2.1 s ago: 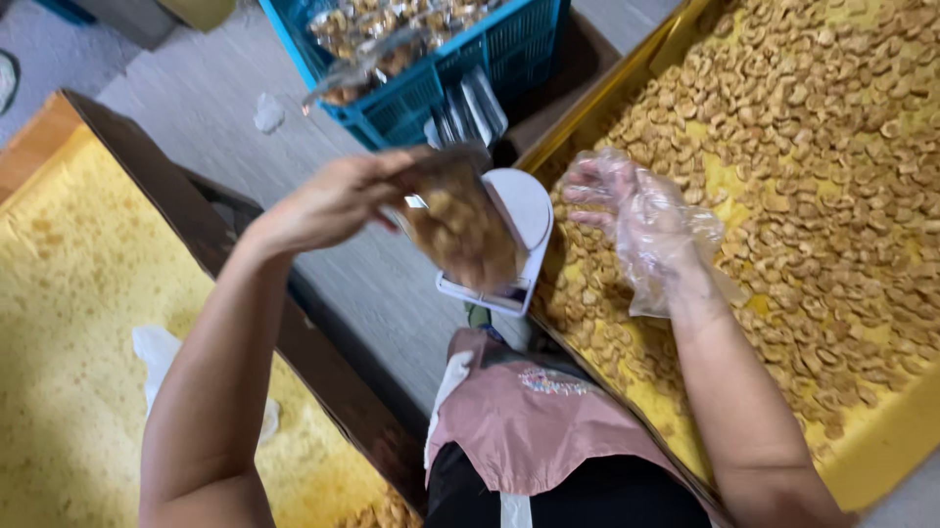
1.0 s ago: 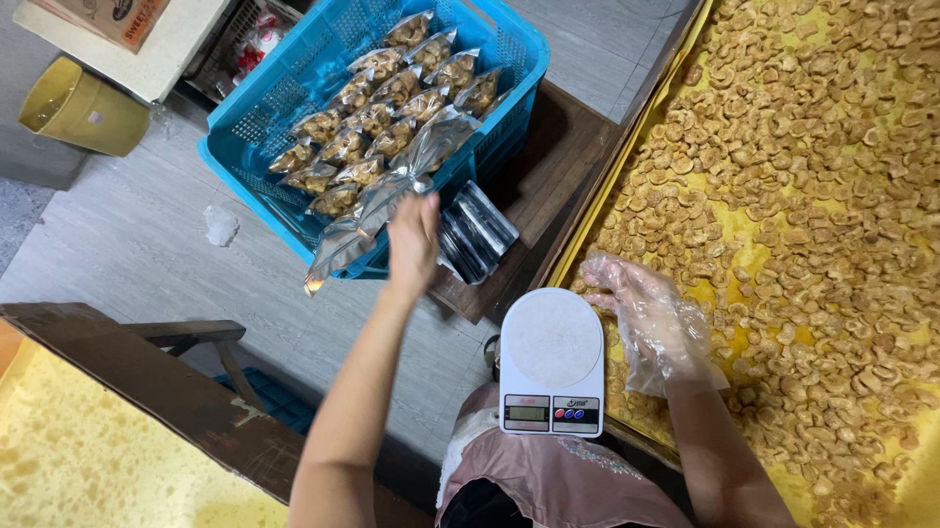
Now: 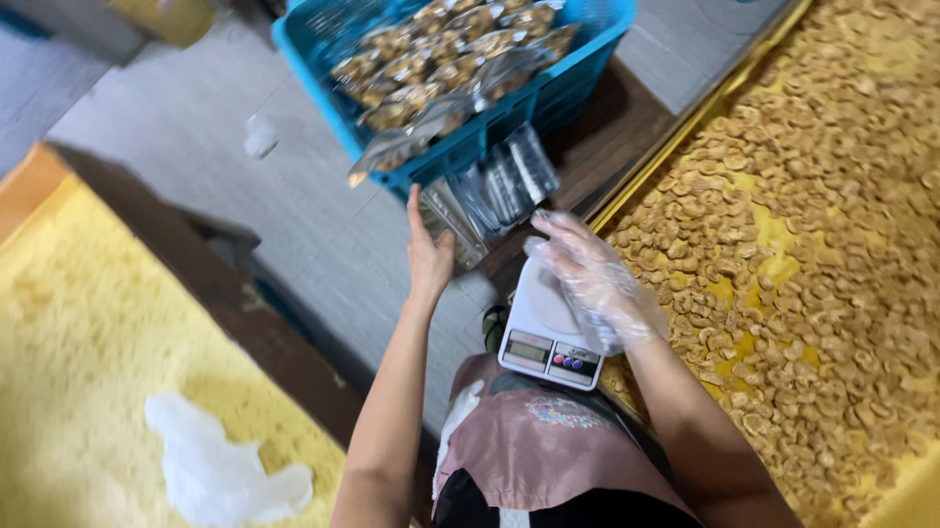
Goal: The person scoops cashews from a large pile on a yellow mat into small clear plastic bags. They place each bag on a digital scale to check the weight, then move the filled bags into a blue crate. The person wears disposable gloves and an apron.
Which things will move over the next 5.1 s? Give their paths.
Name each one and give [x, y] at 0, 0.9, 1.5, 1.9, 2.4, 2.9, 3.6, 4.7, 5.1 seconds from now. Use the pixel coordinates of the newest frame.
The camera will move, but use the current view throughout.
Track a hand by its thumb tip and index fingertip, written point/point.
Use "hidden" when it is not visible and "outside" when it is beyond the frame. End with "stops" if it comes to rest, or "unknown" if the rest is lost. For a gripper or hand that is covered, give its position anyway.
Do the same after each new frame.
small clear plastic pouch: [452, 223] outside outside outside outside outside outside outside outside
left hand: [445, 235]/[419, 196] outside outside outside outside outside outside outside outside
right hand: [542, 253]/[542, 227] outside outside outside outside outside outside outside outside

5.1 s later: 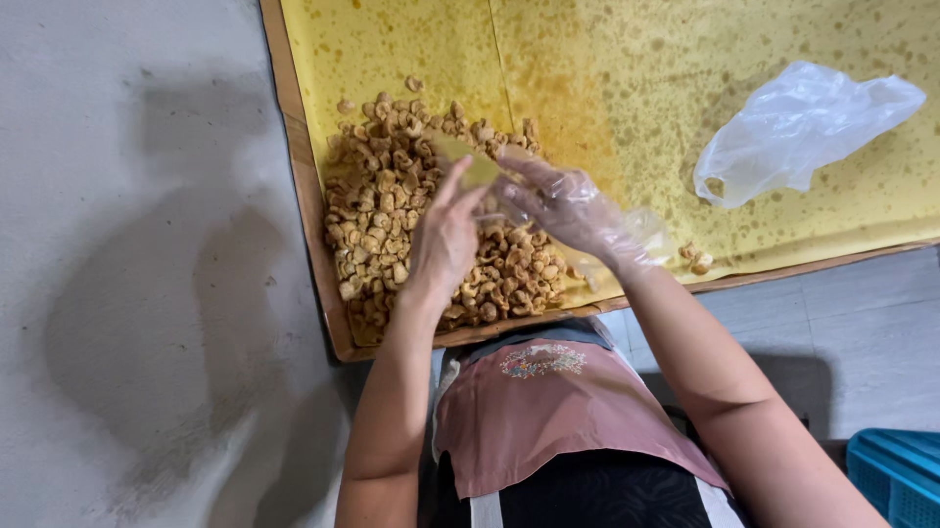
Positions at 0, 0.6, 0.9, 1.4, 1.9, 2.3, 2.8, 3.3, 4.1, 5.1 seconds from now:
small clear plastic pouch: [473, 173] [376, 243] [372, 245] [379, 250] [471, 208] [476, 208] [476, 208] [442, 247] [398, 267] [480, 200]
handful of cashews: hidden hidden [468, 245] [463, 223] [494, 156] [494, 177] [469, 197] hidden hidden hidden
handful of cashews: hidden hidden hidden hidden hidden hidden hidden hidden [464, 238] [477, 180]
left hand: [462, 206]/[483, 175] [349, 265]/[352, 211] [345, 271]/[344, 219] [378, 271]/[355, 227] [494, 223]/[447, 172] [495, 225]/[459, 179] [489, 235]/[457, 184] [438, 281]/[426, 218] [390, 301]/[366, 252] [501, 231]/[462, 179]
right hand: [514, 195]/[507, 164] [474, 261]/[435, 227] [464, 271]/[450, 236] [451, 230]/[443, 200] [509, 172]/[499, 114] [514, 144]/[523, 117] [493, 149]/[501, 123] [520, 106]/[517, 96] [464, 263]/[459, 223] [491, 175]/[489, 148]

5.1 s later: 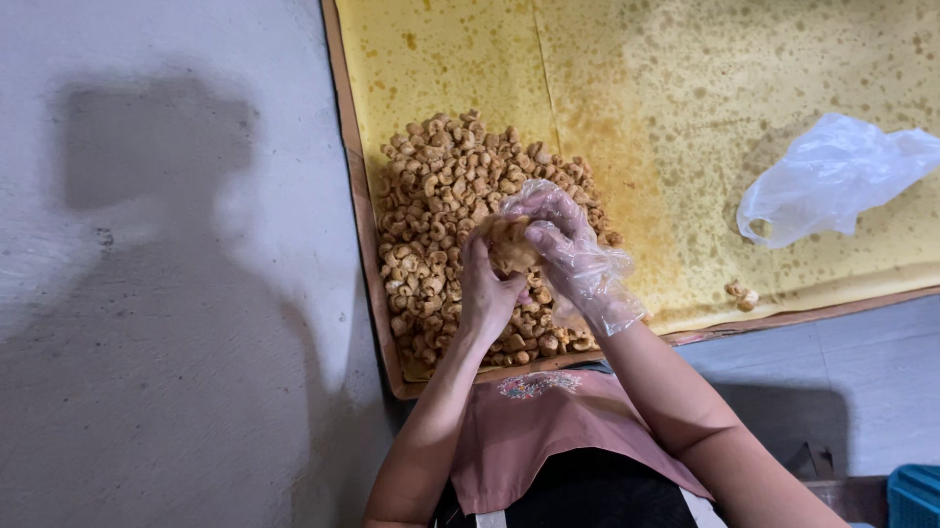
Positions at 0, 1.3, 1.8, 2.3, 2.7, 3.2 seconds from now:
small clear plastic pouch: [507, 246] [465, 290] [497, 269] [527, 254] [514, 279] [484, 273]
handful of cashews: hidden [548, 261] [558, 233] [541, 244] hidden hidden
left hand: [525, 277]/[491, 225] [451, 307]/[453, 266] [497, 291]/[485, 240] [522, 279]/[515, 233] [514, 277]/[520, 240] [467, 298]/[473, 250]
right hand: [528, 233]/[525, 204] [547, 271]/[566, 252] [584, 210]/[547, 201] [561, 212]/[572, 194] [550, 221]/[559, 199] [639, 208]/[647, 196]

